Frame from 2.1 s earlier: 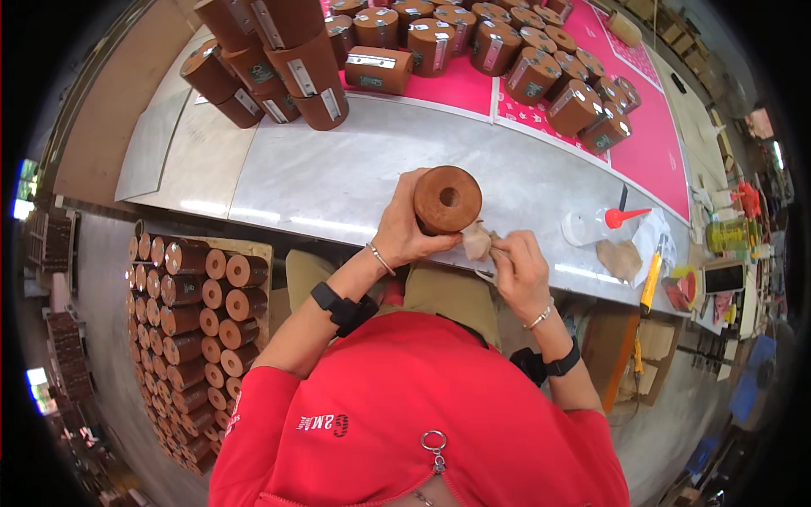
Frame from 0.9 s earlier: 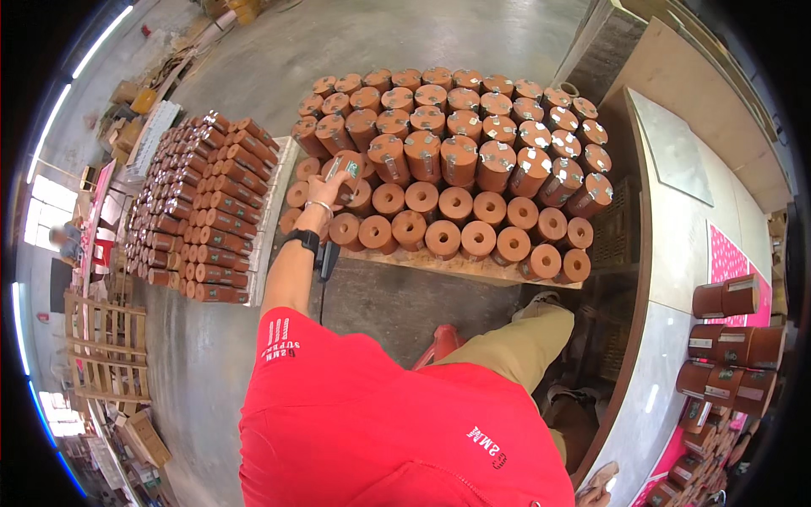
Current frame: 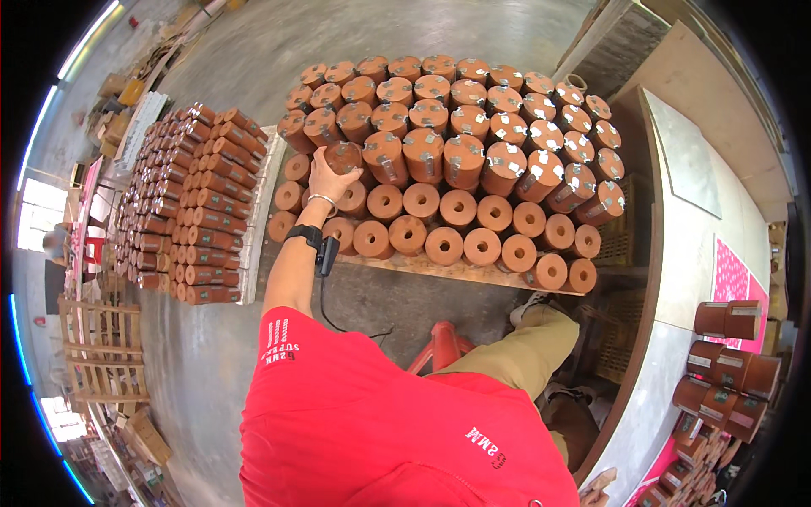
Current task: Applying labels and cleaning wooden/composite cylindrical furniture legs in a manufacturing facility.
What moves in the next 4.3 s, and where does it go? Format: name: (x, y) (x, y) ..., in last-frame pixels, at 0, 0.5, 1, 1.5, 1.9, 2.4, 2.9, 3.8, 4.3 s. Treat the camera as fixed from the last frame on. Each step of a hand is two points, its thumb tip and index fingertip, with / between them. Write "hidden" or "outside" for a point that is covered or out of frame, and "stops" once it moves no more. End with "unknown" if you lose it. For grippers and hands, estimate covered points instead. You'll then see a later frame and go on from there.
brown cylindrical furniture leg: (343, 161) (372, 153) hidden hidden hidden hidden hidden hidden hidden
brown cylindrical furniture leg: (688, 427) (688, 427) (688, 427) (692, 425) (685, 403) (627, 467) (613, 479) stops
frayed beige rag: hidden hidden (586, 477) (572, 490) (584, 478) (579, 480) (612, 474) (618, 482) (613, 500)
left hand: (362, 170)/(323, 147) (347, 156)/(324, 156) (610, 226)/(626, 198) (669, 426)/(687, 429) (677, 395)/(702, 401) (606, 473)/(635, 460) (585, 484)/(626, 467) (591, 498)/(625, 485) (590, 491)/(626, 475)
right hand: (594, 487)/(592, 493) (594, 482)/(589, 484) (586, 496)/(589, 496) (565, 499)/(575, 506) (577, 492)/(585, 494) (572, 494)/(580, 497) (618, 491)/(632, 487) (613, 502)/(625, 498) outside

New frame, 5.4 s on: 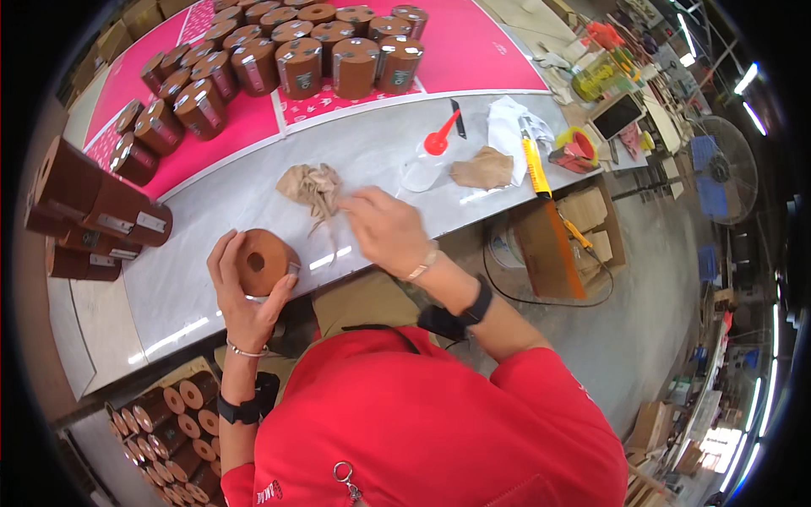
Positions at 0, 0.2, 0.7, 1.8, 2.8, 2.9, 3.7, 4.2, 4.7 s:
brown cylindrical furniture leg: (265, 264) (259, 262) (260, 260) (270, 261) (303, 336) (303, 335) (307, 334) stops
yellow utility knife: (533, 162) (530, 151) (546, 153) (354, 242) (350, 297) (352, 300) (358, 303) (355, 307) (350, 283)
left hand: (288, 277)/(239, 231) (282, 283)/(224, 231) (287, 285)/(248, 243) (298, 289)/(241, 240) (305, 356)/(302, 313) (304, 357)/(304, 313) (310, 364)/(309, 315) stops
right hand: (364, 211)/(350, 192) (518, 170)/(523, 160) (540, 160)/(551, 158) (353, 266)/(344, 240) (352, 313)/(361, 283) (354, 316)/(362, 285) (360, 318)/(366, 289) (356, 323)/(364, 294) (351, 299)/(354, 269)

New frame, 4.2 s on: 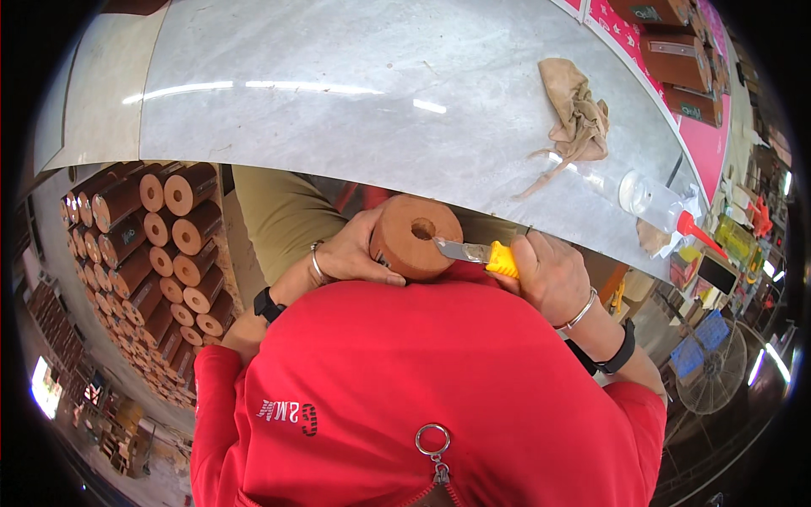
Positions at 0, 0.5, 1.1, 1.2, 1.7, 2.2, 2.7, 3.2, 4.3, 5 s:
brown cylindrical furniture leg: (414, 237) (416, 238) (377, 241) (359, 240) (388, 69) (385, 83) (451, 116) (470, 120) (463, 131) (487, 127)
frayed beige rag: (574, 112) (574, 112) (574, 112) (574, 112) (574, 112) (574, 112) (574, 112) (559, 92) (481, 110) (501, 185)
yellow utility knife: (497, 257) (522, 239) (592, 294) (589, 301) (589, 308) (686, 228) (679, 243) stops
left hand: (401, 286)/(424, 208) (401, 287)/(425, 209) (371, 292)/(379, 201) (355, 296)/(361, 183) (395, 108)/(371, 32) (402, 135)/(377, 68) (466, 184)/(445, 74) (479, 186)/(454, 70) (487, 188)/(468, 88) (481, 179)/(466, 86)
right hand: (488, 276)/(521, 258) (507, 252)/(540, 232) (612, 277)/(573, 289) (610, 281)/(576, 288) (609, 299)/(581, 295) (678, 225)/(684, 229) (642, 230)/(654, 223) (567, 121)/(576, 90) (472, 116)/(500, 120) (464, 161)/(503, 169)

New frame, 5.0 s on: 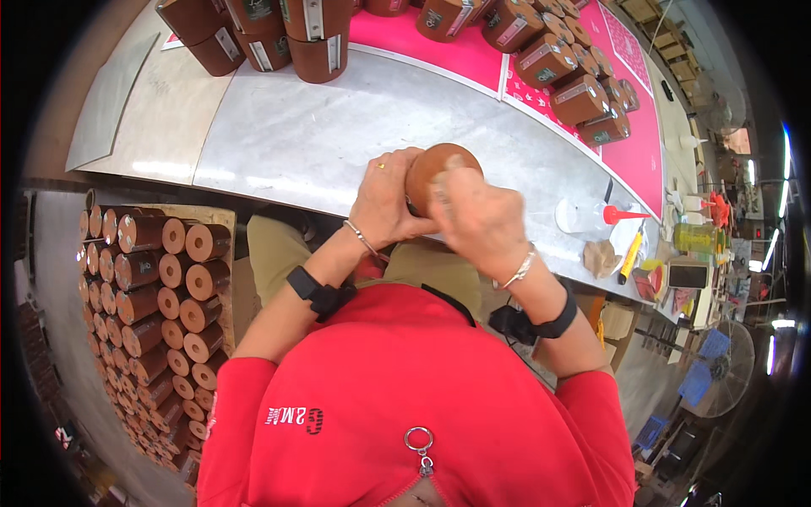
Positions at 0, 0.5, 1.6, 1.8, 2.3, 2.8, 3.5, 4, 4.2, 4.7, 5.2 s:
brown cylindrical furniture leg: (440, 177) (444, 182) (469, 178) (450, 185) (446, 192) (460, 185) (441, 198) (446, 196) (443, 200) (450, 218) (455, 169)
frayed beige rag: (442, 185) hidden hidden (472, 153) (448, 152) (401, 183) (432, 185) (467, 165) (450, 175) (497, 183) (409, 185)
left hand: (442, 217)/(423, 151) (447, 217)/(428, 154) (430, 205)/(396, 147) (425, 212)/(391, 157) (425, 218)/(395, 152) (419, 211)/(403, 154) (425, 224)/(406, 159) (417, 220)/(396, 153) (425, 228)/(404, 159) (415, 230)/(417, 164) (446, 212)/(431, 137)
right hand: (422, 181)/(444, 181) (477, 253)/(478, 233) (411, 171)/(417, 172) (472, 140)/(480, 147) (448, 147)/(459, 151) (416, 161)/(424, 157) (452, 149)/(460, 155) (473, 151)/(483, 158) (462, 170)/(472, 173) (496, 171)/(504, 180) (407, 169)/(427, 167)

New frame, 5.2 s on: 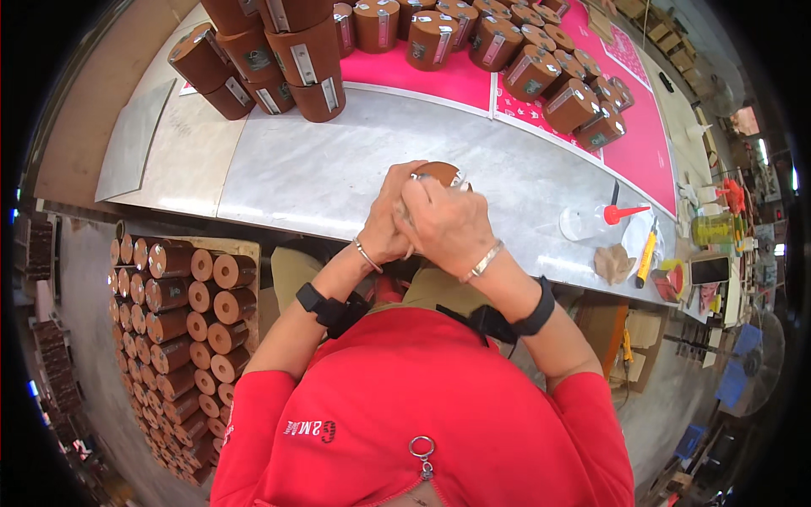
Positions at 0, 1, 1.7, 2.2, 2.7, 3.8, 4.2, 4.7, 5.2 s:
brown cylindrical furniture leg: (435, 186) (436, 197) (200, 414) (220, 488) (208, 472) (208, 475) hidden hidden hidden
brown cylindrical furniture leg: (294, 14) (294, 14) (294, 14) (294, 14) (294, 14) (294, 14) (294, 14) (294, 14) outside
frayed beige rag: (404, 207) (471, 163) hidden hidden hidden hidden hidden (504, 227) (503, 223)
left hand: (445, 230)/(424, 161) (445, 231)/(425, 168) (243, 375)/(207, 380) (221, 469)/(231, 487) (211, 452)/(219, 470) (230, 432)/(221, 438) (212, 339)/(192, 329) (295, 35)/(214, 27) outside
right hand: (401, 193)/(419, 189) (475, 154)/(486, 154) (498, 182)/(510, 175) (452, 185)/(463, 173) (475, 171)/(486, 158) (495, 185)/(494, 175) (489, 205)/(487, 180) (509, 237)/(507, 212) (493, 237)/(491, 220)

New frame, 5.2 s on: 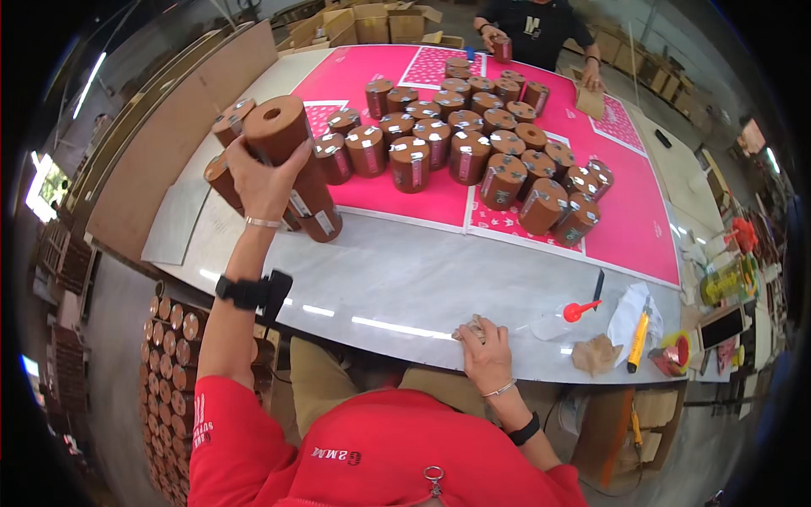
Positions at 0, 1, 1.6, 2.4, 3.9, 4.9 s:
brown cylindrical furniture leg: (279, 132) (394, 302) (396, 312) (399, 311) (396, 305) (395, 304)
frayed beige rag: (475, 328) (366, 332) (377, 293) (386, 304) (436, 308) (409, 322)
left hand: (308, 143)/(255, 135) (408, 337)/(381, 286) (407, 339)/(385, 292) (408, 338)/(384, 291) (405, 333)/(378, 286) (404, 333)/(375, 287)
right hand: (467, 340)/(464, 326) (389, 326)/(369, 315) (392, 313)/(374, 299) (397, 315)/(383, 302) (454, 326)/(432, 310) (417, 337)/(389, 312)

